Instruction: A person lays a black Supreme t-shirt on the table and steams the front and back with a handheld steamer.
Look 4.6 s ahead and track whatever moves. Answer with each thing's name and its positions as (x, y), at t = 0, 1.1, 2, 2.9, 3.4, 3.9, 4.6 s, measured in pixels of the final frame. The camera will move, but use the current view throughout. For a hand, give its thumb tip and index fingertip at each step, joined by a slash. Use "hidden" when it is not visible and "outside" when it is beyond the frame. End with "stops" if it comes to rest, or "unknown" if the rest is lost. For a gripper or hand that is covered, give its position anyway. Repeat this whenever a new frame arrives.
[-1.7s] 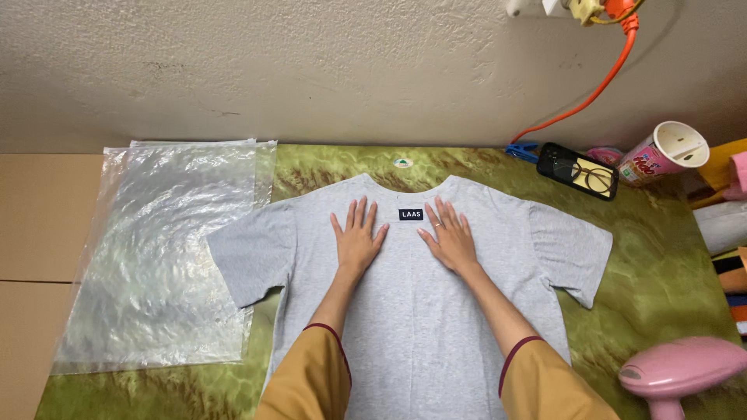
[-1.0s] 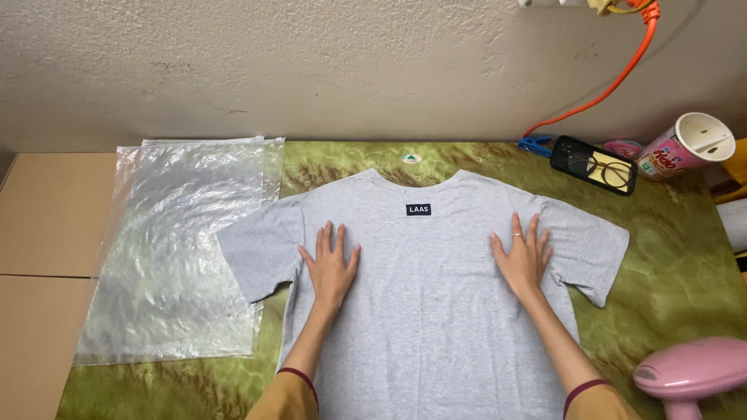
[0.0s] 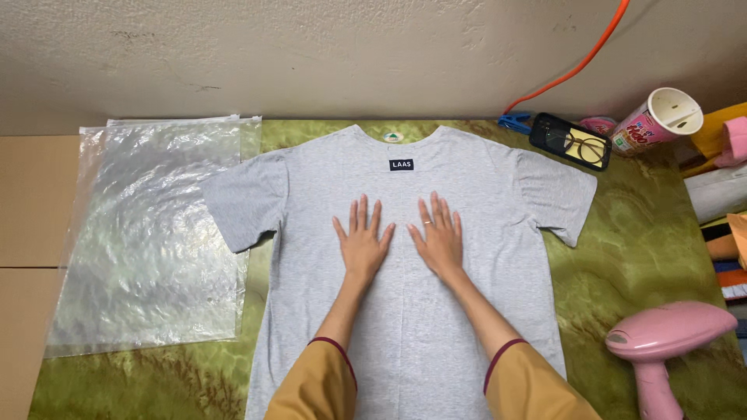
left hand: (394, 225)/(379, 203) (296, 269)/(284, 248) (376, 321)/(363, 293) (309, 357)/(293, 331) (301, 398)/(289, 372) (334, 408)/(319, 384) outside/(266, 410)
right hand: (410, 227)/(420, 202) (496, 266)/(512, 245) (393, 325)/(402, 294) (502, 374)/(513, 343) (475, 396)/(481, 363) (482, 400)/(497, 370) outside/(558, 400)

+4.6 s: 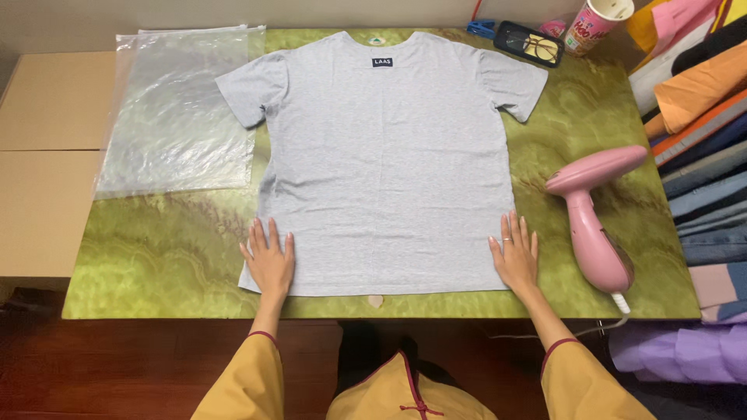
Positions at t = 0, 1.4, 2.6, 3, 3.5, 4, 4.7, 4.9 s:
left hand: (291, 236)/(273, 221) (297, 157)/(285, 141) (348, 99)/(339, 85) (330, 110)/(321, 92) (302, 152)/(293, 136) (353, 199)/(348, 180) (355, 210)/(350, 188) (351, 210)/(345, 189)
right hand: (491, 240)/(503, 218) (470, 164)/(487, 150) (402, 107)/(412, 90) (437, 114)/(450, 96) (440, 157)/(455, 141) (374, 205)/(380, 182) (369, 212)/(375, 189) (395, 213)/(403, 192)

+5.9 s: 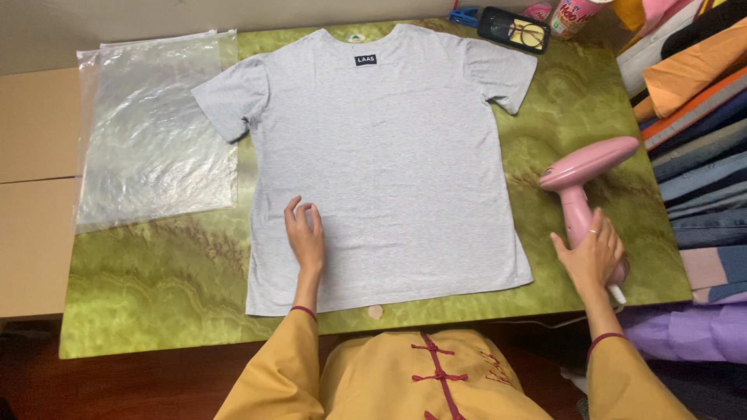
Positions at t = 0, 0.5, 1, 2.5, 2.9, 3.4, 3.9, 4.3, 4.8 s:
pink handheld steamer: (578, 210) (572, 203) (568, 228) (541, 224) (516, 191) (507, 147) (498, 140) (485, 120) (473, 92)
left hand: (312, 208)/(312, 207) (375, 214)/(369, 220) (393, 218)/(384, 202) (480, 240)/(450, 190) (462, 202)/(437, 166) (451, 171)/(423, 133) (433, 134)/(409, 100) (418, 117)/(394, 81) (398, 89)/(373, 61)
right hand: (554, 236)/(600, 210) (559, 223)/(589, 200) (569, 248)/(575, 213) (544, 230)/(534, 211) (512, 176)/(508, 165) (499, 123)/(498, 120) (486, 109)/(487, 107) (471, 90)/(476, 89) (461, 58)/(465, 61)

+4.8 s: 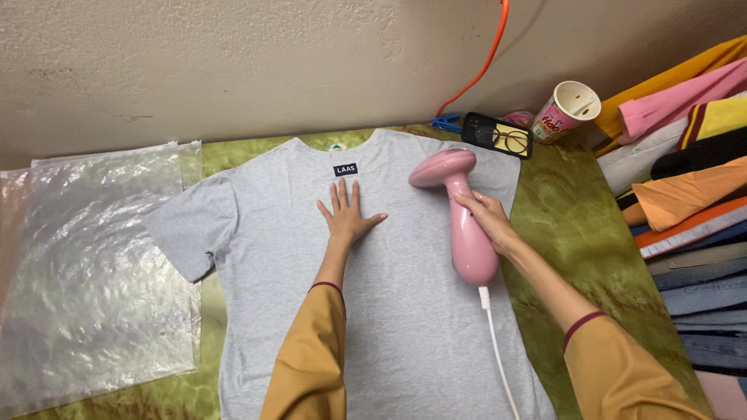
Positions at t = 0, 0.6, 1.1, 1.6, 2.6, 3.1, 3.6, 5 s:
pink handheld steamer: (465, 213) (450, 179) (446, 194) (418, 187) (439, 238) (452, 249) (432, 243) (428, 274)
right hand: (456, 197)/(458, 192) (442, 162)/(443, 159) (438, 177)/(439, 171) (408, 171)/(412, 164) (427, 225)/(426, 210) (441, 241)/(436, 224) (417, 234)/(412, 218) (414, 265)/(414, 246)

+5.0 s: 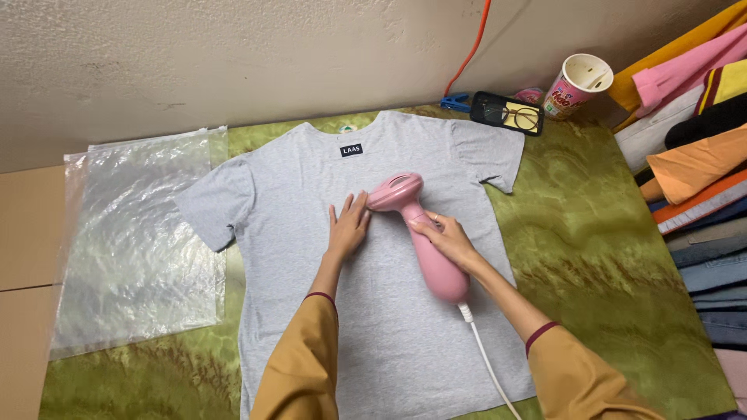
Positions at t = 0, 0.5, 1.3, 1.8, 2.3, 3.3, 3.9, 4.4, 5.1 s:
pink handheld steamer: (426, 236) (453, 252) (460, 276) (488, 311) (521, 366) outside (551, 409) (631, 402) (527, 300)
left hand: (369, 213)/(368, 194) (376, 222)/(371, 200) (417, 262)/(395, 229) (420, 291)/(394, 251) (433, 323)/(403, 278) (449, 367)/(421, 304) (444, 402)/(418, 324) (445, 402)/(418, 324) (441, 351)/(413, 293)
right hand: (411, 226)/(414, 211) (440, 238)/(445, 222) (448, 264)/(450, 246) (474, 296)/(471, 278) (509, 356)/(502, 332) (576, 419)/(554, 387) (537, 411)/(516, 378) (614, 398)/(588, 367) (518, 282)/(514, 269)

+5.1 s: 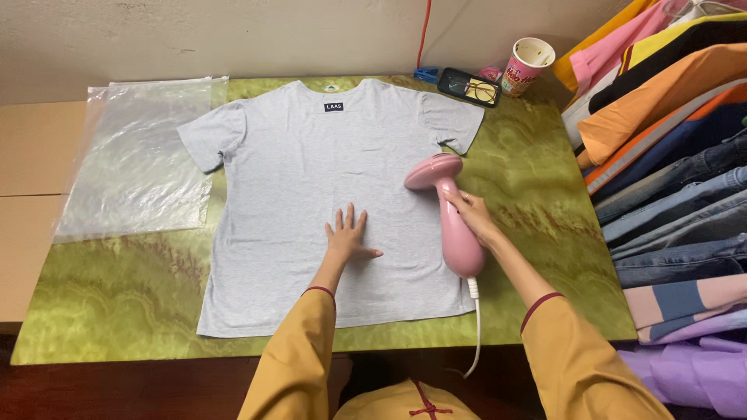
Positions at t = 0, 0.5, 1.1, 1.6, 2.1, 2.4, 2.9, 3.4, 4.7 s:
pink handheld steamer: (452, 212) (474, 240) (460, 293) (432, 307) (413, 299) (406, 280) (379, 240) (362, 199) (353, 138)
left hand: (381, 258)/(365, 213) (381, 266)/(362, 219) (363, 297)/(341, 244) (347, 318)/(334, 262) (337, 287)/(327, 255) (334, 267)/(322, 231) (339, 218)/(335, 212) (339, 201)/(336, 167) (335, 164)/(327, 129)
right hand: (442, 193)/(446, 190) (461, 224)/(462, 217) (449, 297)/(437, 280) (419, 318)/(409, 296) (397, 300)/(388, 281) (388, 268)/(387, 258) (362, 219)/(374, 214) (352, 178)/(364, 178) (348, 118)/(358, 118)

